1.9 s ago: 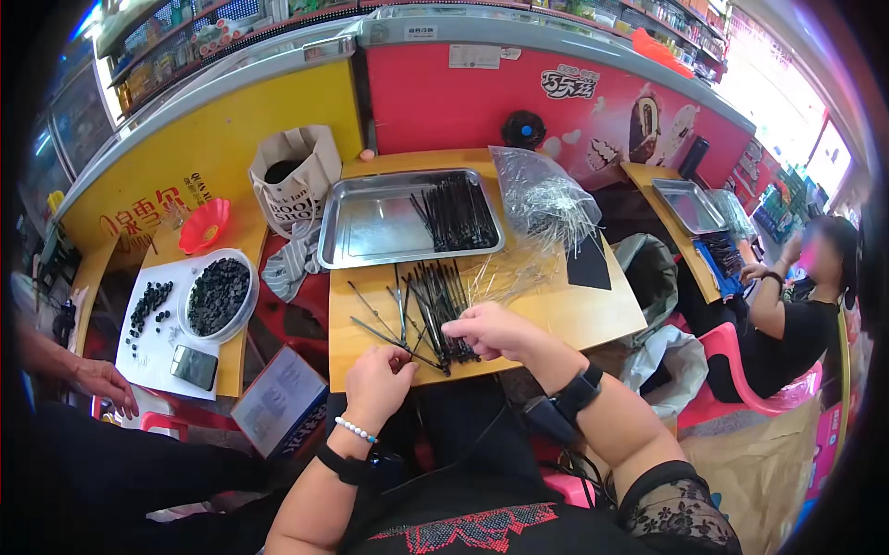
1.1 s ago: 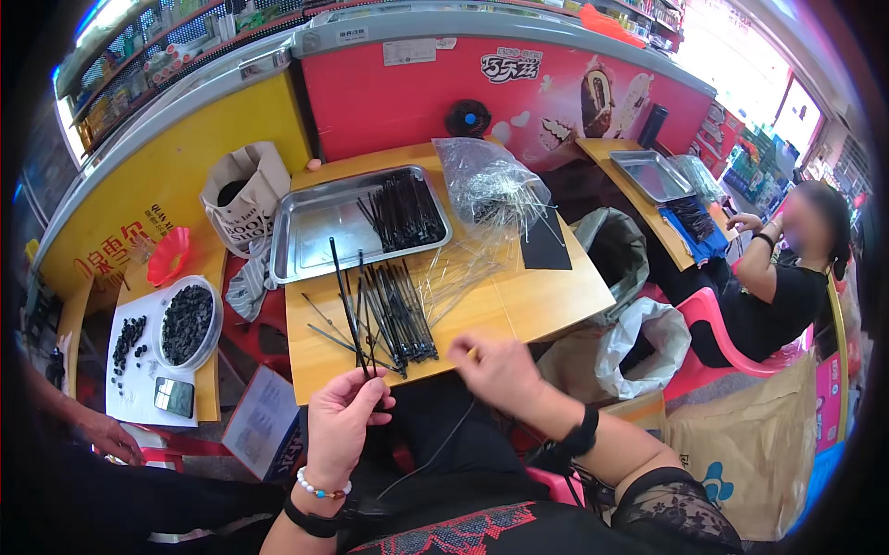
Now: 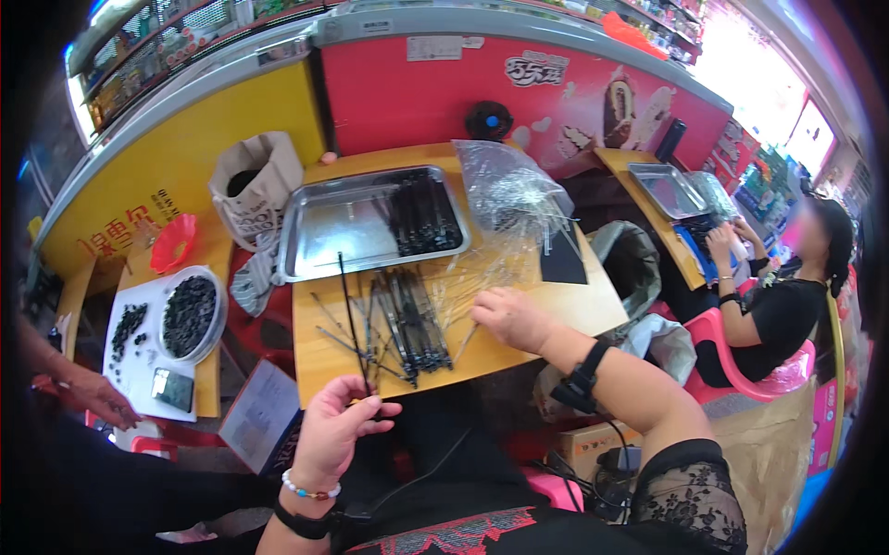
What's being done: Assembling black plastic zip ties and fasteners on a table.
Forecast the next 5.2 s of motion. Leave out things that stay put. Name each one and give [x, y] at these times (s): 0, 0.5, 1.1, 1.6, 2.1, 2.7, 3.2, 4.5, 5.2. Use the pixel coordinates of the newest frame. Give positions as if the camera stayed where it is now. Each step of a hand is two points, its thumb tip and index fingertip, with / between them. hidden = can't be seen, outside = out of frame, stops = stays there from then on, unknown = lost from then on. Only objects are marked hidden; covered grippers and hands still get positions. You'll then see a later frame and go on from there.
black hinged plastic rod: [357, 340] [364, 349] [372, 351] [377, 352] [380, 351] [384, 351] [388, 351] [392, 365] [400, 376]
thin silver wire: [467, 337] [544, 247] [540, 263] [570, 264] [594, 240] [596, 240] [569, 250] [429, 411] [429, 411]
left hand: [376, 398]/[375, 390] [389, 401]/[382, 390] [402, 410]/[394, 396] stops
right hand: [491, 321]/[484, 317] [565, 225]/[563, 223] [584, 246]/[578, 246] [590, 292]/[592, 293] [637, 261]/[637, 260] [642, 242]/[641, 240] [614, 241]/[609, 242] [456, 421]/[450, 416] [460, 411]/[457, 406]

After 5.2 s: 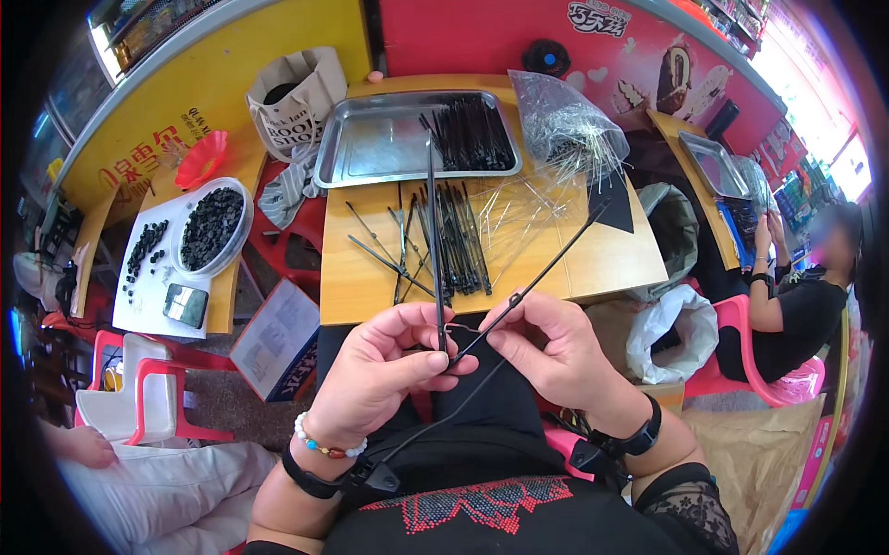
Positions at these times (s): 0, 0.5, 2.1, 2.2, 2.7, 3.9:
black hinged plastic rod: [439, 284] [448, 293] [420, 295] [421, 295] [417, 305] [439, 290]
thin silver wire: [465, 329] [468, 343] [480, 298] [480, 298] [487, 298] [494, 288]
left hand: [438, 355]/[439, 312] [441, 354]/[452, 316] [451, 327]/[455, 324] [451, 327]/[455, 323] [454, 330]/[454, 324] [475, 316]/[475, 319]
right hand: [499, 333]/[497, 327] [493, 345]/[489, 340] [493, 358]/[503, 333] [489, 351]/[500, 326] [488, 300]/[488, 301] [488, 314]/[490, 313]

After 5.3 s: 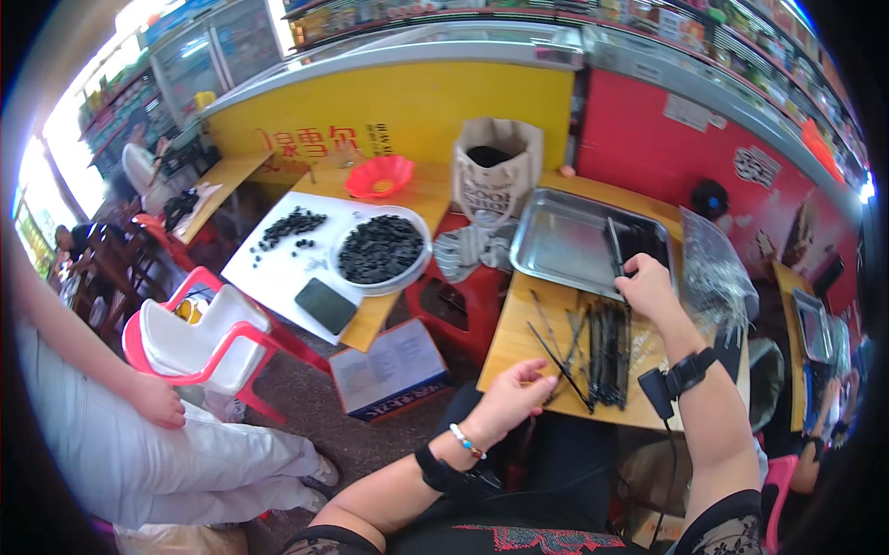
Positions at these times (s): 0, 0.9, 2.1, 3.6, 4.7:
black hinged plastic rod: [615, 250] [595, 252] stops
black hinged plastic rod: hidden hidden [639, 375] [564, 341] [422, 291]
left hand: [553, 378]/[548, 363] [555, 368]/[545, 349] [579, 421]/[580, 392] [555, 388]/[556, 386] [431, 323]/[436, 318]
right hand: [620, 283]/[627, 273] [483, 404]/[423, 358] [607, 403]/[601, 400] [626, 363]/[636, 364] [693, 373]/[693, 376]

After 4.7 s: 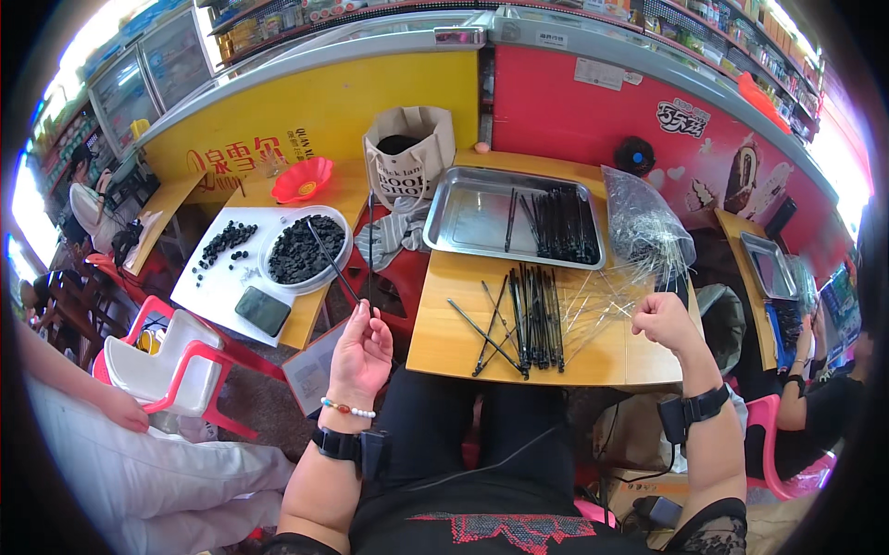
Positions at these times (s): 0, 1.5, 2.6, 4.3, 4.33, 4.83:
black hinged plastic rod: [344, 277] [534, 297] [541, 307] [580, 317] [567, 326] [245, 248]
thin silver wire: [620, 308] [593, 319] [594, 322] [557, 363] [555, 357] [533, 332]
left hand: [356, 308]/[361, 302] [529, 334]/[534, 330] [536, 340]/[541, 338] [552, 361]/[563, 356] [544, 360]/[555, 355] [276, 296]/[283, 283]
right hand: [638, 326]/[639, 329] [615, 349]/[614, 355] [637, 350]/[622, 348] [588, 365]/[583, 356] [591, 360]/[586, 353] [572, 347]/[562, 340]

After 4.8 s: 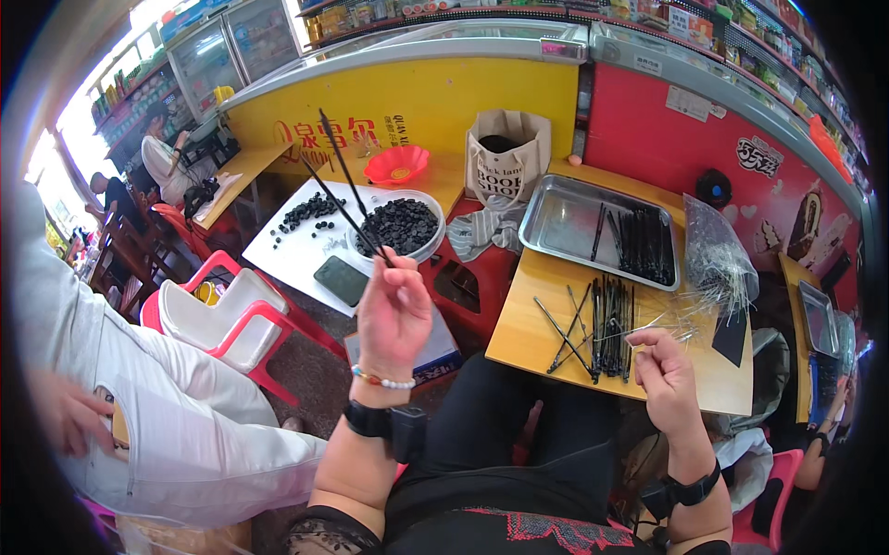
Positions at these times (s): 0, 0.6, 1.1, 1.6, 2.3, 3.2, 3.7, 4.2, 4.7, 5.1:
black hinged plastic rod: [354, 215] [620, 346] [628, 349] [619, 349] [619, 345] [625, 350] [598, 344] [600, 337] [601, 347] [610, 351]
thin silver wire: [608, 336] [614, 390] [612, 395] [607, 394] [606, 389] [623, 381] [632, 377] [645, 365] [651, 374] [651, 371]
left hand: [378, 266]/[388, 254] [584, 400]/[596, 386] [590, 401]/[612, 381] [589, 404]/[609, 379] [590, 400]/[610, 376] [601, 402]/[598, 405] [602, 389]/[600, 390] [600, 390]/[598, 391] [620, 395]/[616, 396] [623, 393]/[616, 396]
right hand: [641, 354]/[634, 346] [631, 400]/[628, 391] [624, 407]/[624, 400] [618, 405]/[620, 396] [623, 396]/[624, 389] [622, 406]/[622, 395] [629, 382]/[624, 375] [634, 378]/[627, 374] [636, 384]/[629, 390] [636, 381]/[629, 390]

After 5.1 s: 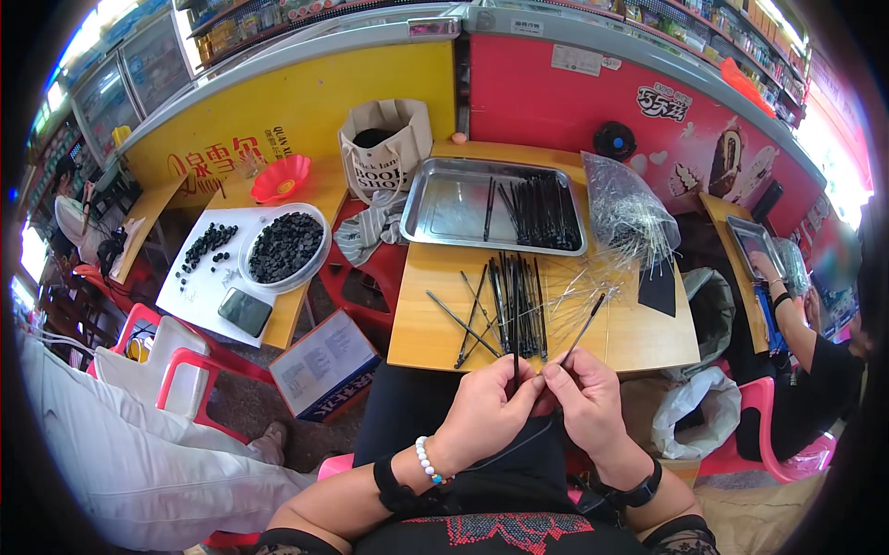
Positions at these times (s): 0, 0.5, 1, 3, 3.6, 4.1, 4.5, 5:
black hinged plastic rod: [515, 340] [526, 344] [522, 342] [495, 198] hidden hidden hidden hidden
black hinged plastic rod: hidden hidden hidden hidden [508, 320] [510, 312] [541, 317] [561, 299]
left hand: [540, 381]/[535, 385] [548, 376]/[540, 380] [540, 381]/[543, 380] [461, 338]/[463, 326] [473, 348]/[469, 333] [321, 300]/[313, 285] [182, 297]/[170, 303] [183, 345]/[169, 357]
right hand: [552, 367]/[546, 378] [559, 362]/[559, 378] [572, 356]/[567, 354] [502, 233]/[501, 227] [494, 354]/[513, 345] [519, 321]/[525, 323] [554, 305]/[555, 308] [587, 293]/[583, 291]

